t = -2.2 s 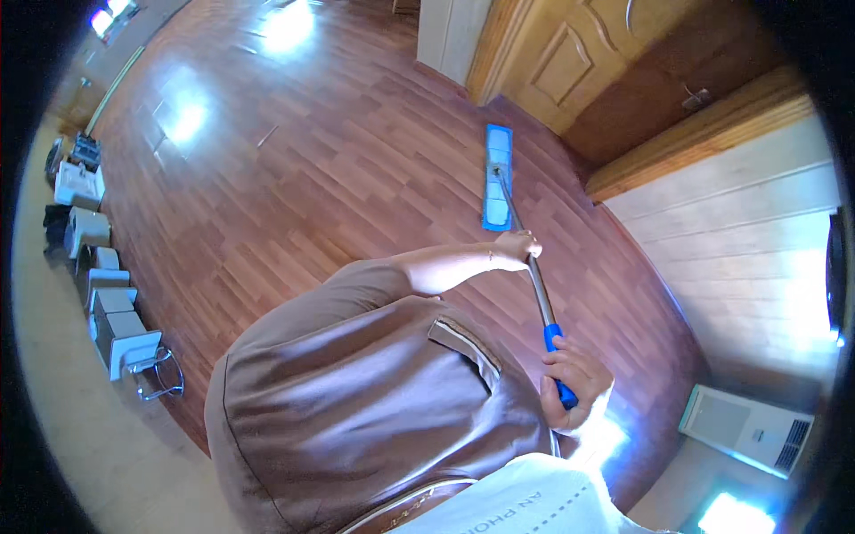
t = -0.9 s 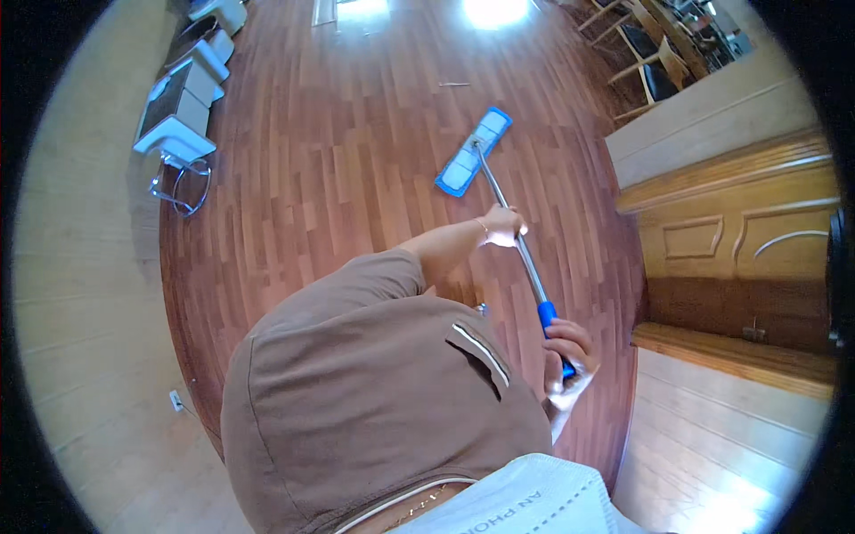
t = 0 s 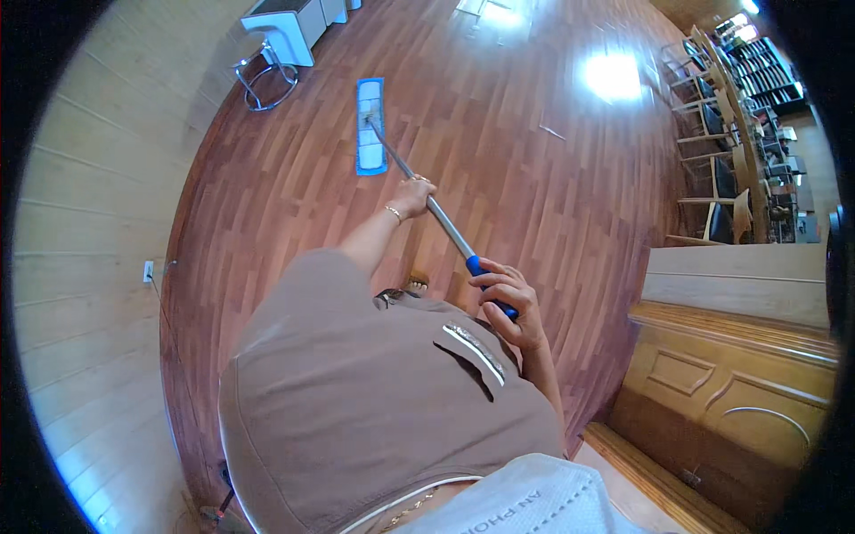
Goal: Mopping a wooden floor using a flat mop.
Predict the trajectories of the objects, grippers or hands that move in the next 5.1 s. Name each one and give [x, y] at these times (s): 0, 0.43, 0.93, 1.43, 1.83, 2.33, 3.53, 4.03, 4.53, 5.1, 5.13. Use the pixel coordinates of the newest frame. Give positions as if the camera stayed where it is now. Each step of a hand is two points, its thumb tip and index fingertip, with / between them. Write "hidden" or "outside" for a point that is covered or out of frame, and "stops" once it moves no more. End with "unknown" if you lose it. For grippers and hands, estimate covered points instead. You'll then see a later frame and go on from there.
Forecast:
flat mop with blue head and metal handle: [406, 171] [392, 193] [478, 296] [530, 407] [550, 419] [554, 382] [455, 515] [417, 520] [429, 491] [438, 396] [435, 390]
left hand: [425, 201]/[427, 201] [421, 224]/[412, 223] [491, 325]/[482, 319] [503, 407]/[511, 394] outside/[463, 506] [477, 490]/[475, 473] [447, 528]/[456, 530] outside [385, 521]/[398, 524] [322, 459]/[327, 461] [319, 457]/[324, 459]
right hand: [488, 308]/[485, 302] [488, 342]/[485, 339] [513, 510]/[525, 491] outside [459, 371]/[476, 367] [487, 322]/[493, 320] [448, 488]/[447, 492] [407, 489]/[406, 492] [432, 452]/[427, 460] [440, 349]/[446, 362] [438, 342]/[444, 356]

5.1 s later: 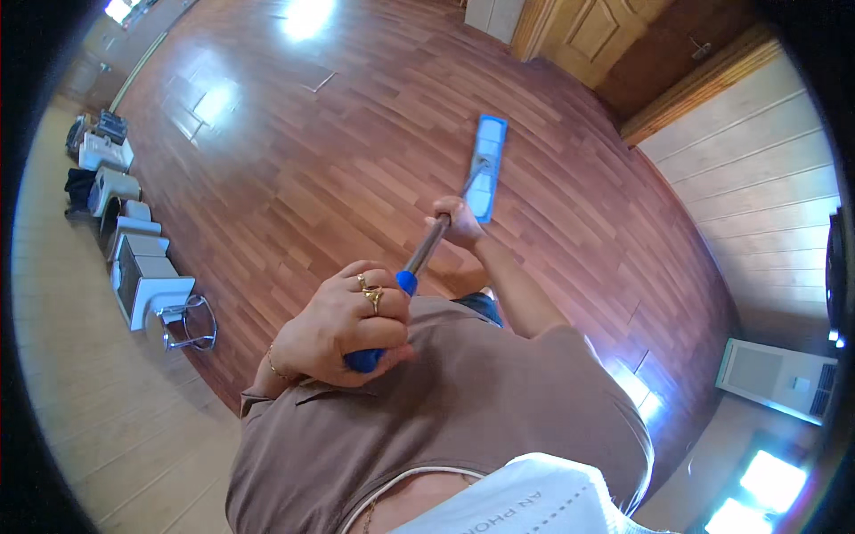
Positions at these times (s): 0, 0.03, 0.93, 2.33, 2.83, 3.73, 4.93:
flat mop with blue head and metal handle: [442, 224] [434, 224] [475, 394] [555, 509] [524, 519] [431, 499] [419, 451]
left hand: [407, 357]/[398, 346] [402, 358]/[393, 348] outside outside outside outside [496, 426]/[487, 415]
right hand: [431, 222]/[447, 221] [423, 222]/[439, 220] [410, 374]/[419, 371] [546, 473]/[547, 478] [517, 483]/[517, 484] [429, 436]/[443, 440] outside

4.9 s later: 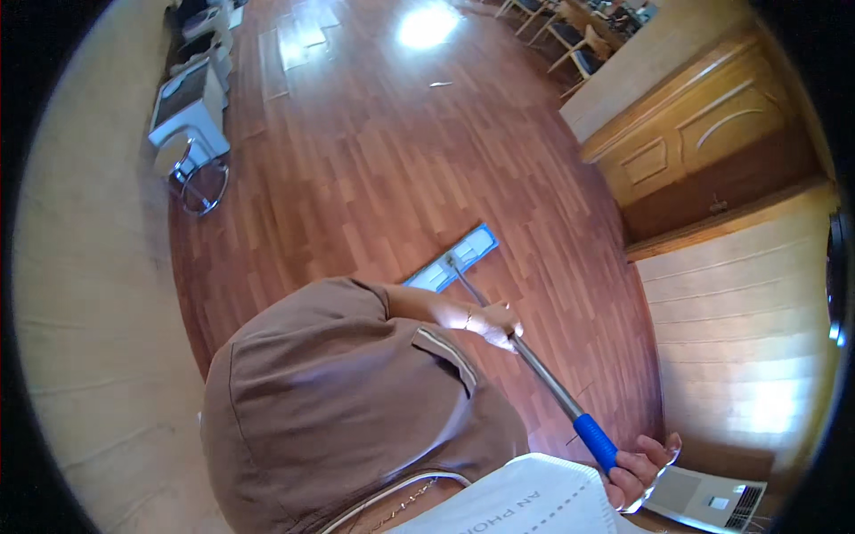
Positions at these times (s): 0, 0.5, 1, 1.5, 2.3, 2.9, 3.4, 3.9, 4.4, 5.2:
flat mop with blue head and metal handle: [484, 303] [354, 278] [226, 283] [261, 293] [523, 326] [543, 310] [493, 207] [395, 170] [356, 204] [409, 206]
left hand: [511, 351]/[504, 341] [416, 301]/[405, 299] [289, 286]/[284, 289] [281, 292]/[271, 297] [508, 382]/[511, 366] [529, 354]/[529, 350] [496, 245]/[496, 243] [410, 201]/[407, 200] [355, 215]/[345, 217] [430, 255]/[427, 250]
right hand: [615, 499]/[616, 470] [613, 435]/[587, 400] [345, 316]/[341, 315] [335, 332]/[339, 335] [571, 514]/[579, 492] [557, 443]/[558, 437] [542, 303]/[546, 301] [482, 240]/[480, 234] [443, 221]/[441, 224] [490, 341]/[488, 319]

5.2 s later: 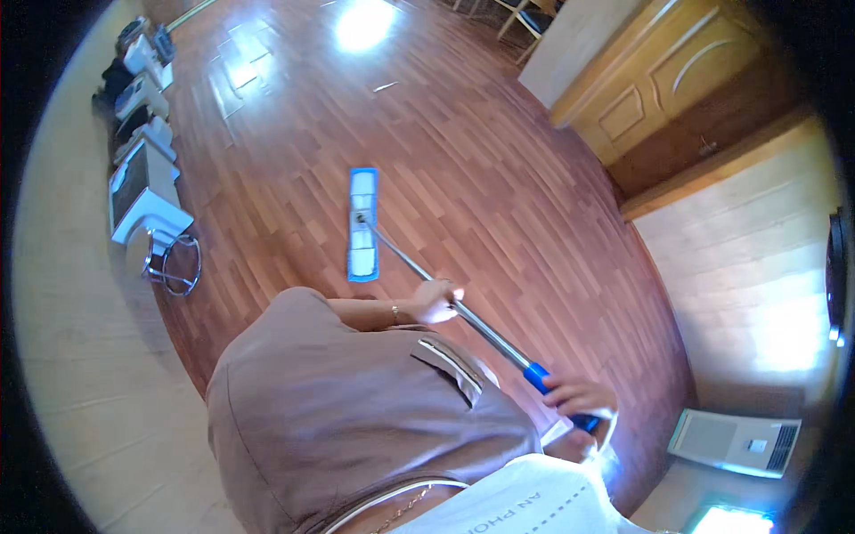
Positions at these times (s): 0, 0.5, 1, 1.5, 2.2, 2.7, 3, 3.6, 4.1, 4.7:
flat mop with blue head and metal handle: [427, 278] [489, 334] [480, 265] [428, 207] [369, 236] [453, 256] [547, 282] hidden [220, 337] [242, 287]
left hand: [453, 306]/[448, 303] [494, 386]/[496, 377] [493, 299]/[493, 297] [441, 227]/[442, 225] [388, 247]/[388, 244] [457, 271]/[447, 274] [511, 295]/[507, 299] [523, 373]/[526, 252] unknown
right hand: [571, 439]/[561, 411] [497, 508]/[519, 492] [500, 391]/[505, 377] [474, 309]/[475, 292] [517, 289]/[505, 281] [696, 269]/[681, 262] [802, 347]/[797, 331] unknown

